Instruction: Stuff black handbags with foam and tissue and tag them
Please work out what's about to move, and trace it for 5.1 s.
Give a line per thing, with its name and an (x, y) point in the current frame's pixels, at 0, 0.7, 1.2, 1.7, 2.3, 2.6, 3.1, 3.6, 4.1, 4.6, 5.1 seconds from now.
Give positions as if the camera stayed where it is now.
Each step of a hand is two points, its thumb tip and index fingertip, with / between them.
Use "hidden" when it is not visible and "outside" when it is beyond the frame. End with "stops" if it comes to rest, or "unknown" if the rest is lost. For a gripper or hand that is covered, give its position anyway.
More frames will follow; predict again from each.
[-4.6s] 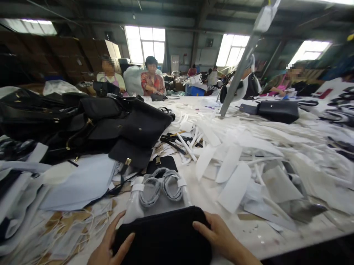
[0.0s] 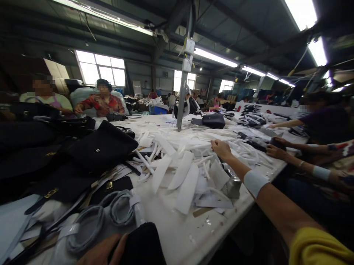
white foam tube: hidden (188, 195) (180, 211) (168, 212) (136, 229) (113, 254) outside outside hidden hidden hidden
right hand: (211, 142)/(212, 146) (211, 179)/(214, 185) (201, 198)/(202, 200) (186, 208)/(183, 199) (153, 221)/(153, 213) (158, 223)/(160, 223) (151, 229)/(146, 224) (153, 262)/(148, 229) (146, 236)/(145, 229) (149, 250)/(148, 231) (128, 256)/outside

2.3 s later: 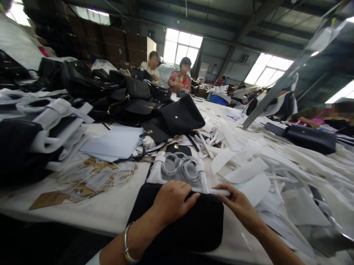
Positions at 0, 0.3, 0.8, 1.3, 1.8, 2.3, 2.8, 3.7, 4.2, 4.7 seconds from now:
black handbag with wrapped straps: (178, 208) (182, 212) (181, 208) (176, 211) (174, 205) (178, 205) (182, 202) (187, 194) (193, 196) (194, 200)
white foam tube: (198, 190) (189, 193) (180, 199) (179, 195) hidden hidden hidden hidden hidden hidden
left hand: (198, 196)/(188, 198) (167, 188)/(171, 178) (143, 189)/(147, 187) (135, 202)/(139, 191) (151, 191)/(147, 173) (185, 216)/(191, 197) (181, 204)/(183, 182) (166, 213)/(169, 195) (167, 208)/(157, 195) (171, 204)/(156, 189)
right hand: (217, 194)/(214, 189) (220, 200)/(218, 200) (213, 199)/(207, 193) (222, 224)/(214, 197) (208, 201)/(204, 195) (217, 213)/(212, 199) (206, 204)/(180, 199) (176, 244)/(170, 197) (175, 239)/(168, 206) (238, 222)/(226, 217)

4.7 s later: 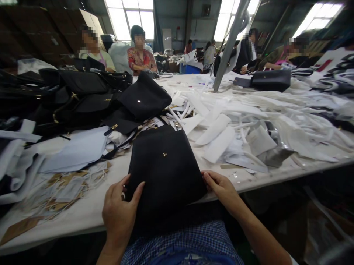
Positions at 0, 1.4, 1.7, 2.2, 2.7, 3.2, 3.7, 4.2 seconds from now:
black handbag with wrapped straps: (165, 171) (163, 176) (162, 176) (163, 176) (162, 174) (162, 173) (160, 174) (156, 170)
left hand: (141, 182)/(128, 175) (129, 183)/(128, 180) (134, 157)/(128, 158) (130, 159)/(132, 161) (132, 148)/(133, 152) (132, 140)/(133, 147) (130, 147)/(130, 144) (127, 151)/(128, 147)
right hand: (205, 173)/(198, 173) (191, 153)/(187, 165) (187, 153)/(185, 160) (185, 154)/(188, 163) (182, 139)/(179, 149) (180, 138)/(177, 147) (177, 143)/(183, 152) (160, 166)/(154, 152)

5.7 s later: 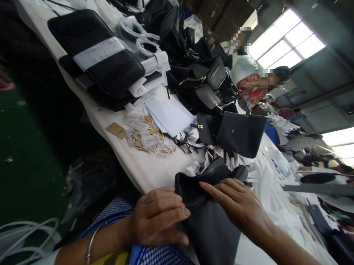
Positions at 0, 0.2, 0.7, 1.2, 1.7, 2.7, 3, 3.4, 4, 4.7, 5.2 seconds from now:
black handbag with wrapped straps: (210, 215) (209, 211) (209, 194) (213, 192) (212, 203) (210, 209) (208, 207) (210, 211) (204, 205) (202, 203) (200, 201)
left hand: (186, 241)/(188, 210) (190, 231)/(188, 198) (174, 197)/(175, 182) (171, 193)/(174, 191) (177, 189)/(174, 190) (200, 183)/(192, 175) (197, 176)/(187, 177) (197, 178)/(189, 175) (207, 173)/(198, 166) (205, 167)/(196, 165) (209, 164)/(200, 164)
right hand: (215, 197)/(201, 182) (211, 190)/(198, 177) (192, 193)/(186, 181) (183, 192)/(188, 192) (183, 185)/(182, 182) (200, 208)/(204, 189) (224, 217)/(239, 208) (255, 224)/(235, 216) (235, 209)/(227, 213) (233, 204)/(226, 206) (229, 201)/(225, 205)

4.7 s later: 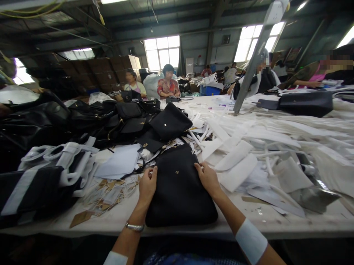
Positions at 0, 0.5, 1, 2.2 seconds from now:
black handbag with wrapped straps: (179, 187) (179, 187) (176, 187) (172, 173)
left hand: (155, 167)/(156, 171) (160, 162)/(158, 168) (157, 165)/(155, 163) (176, 178)/(172, 163)
right hand: (195, 164)/(198, 169) (194, 165)/(197, 169) (176, 178)/(176, 164) (130, 168)/(128, 168)

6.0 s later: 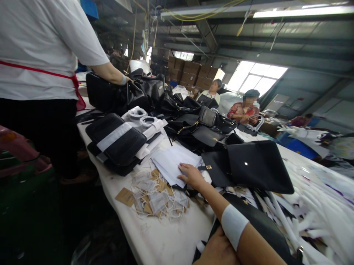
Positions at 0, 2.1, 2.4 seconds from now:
black handbag with wrapped straps: (252, 236) outside outside
white tissue sheet: (175, 163) (268, 254) (270, 254)
left hand: outside (205, 158)/(203, 156) unknown
right hand: (179, 176)/(178, 168) outside outside

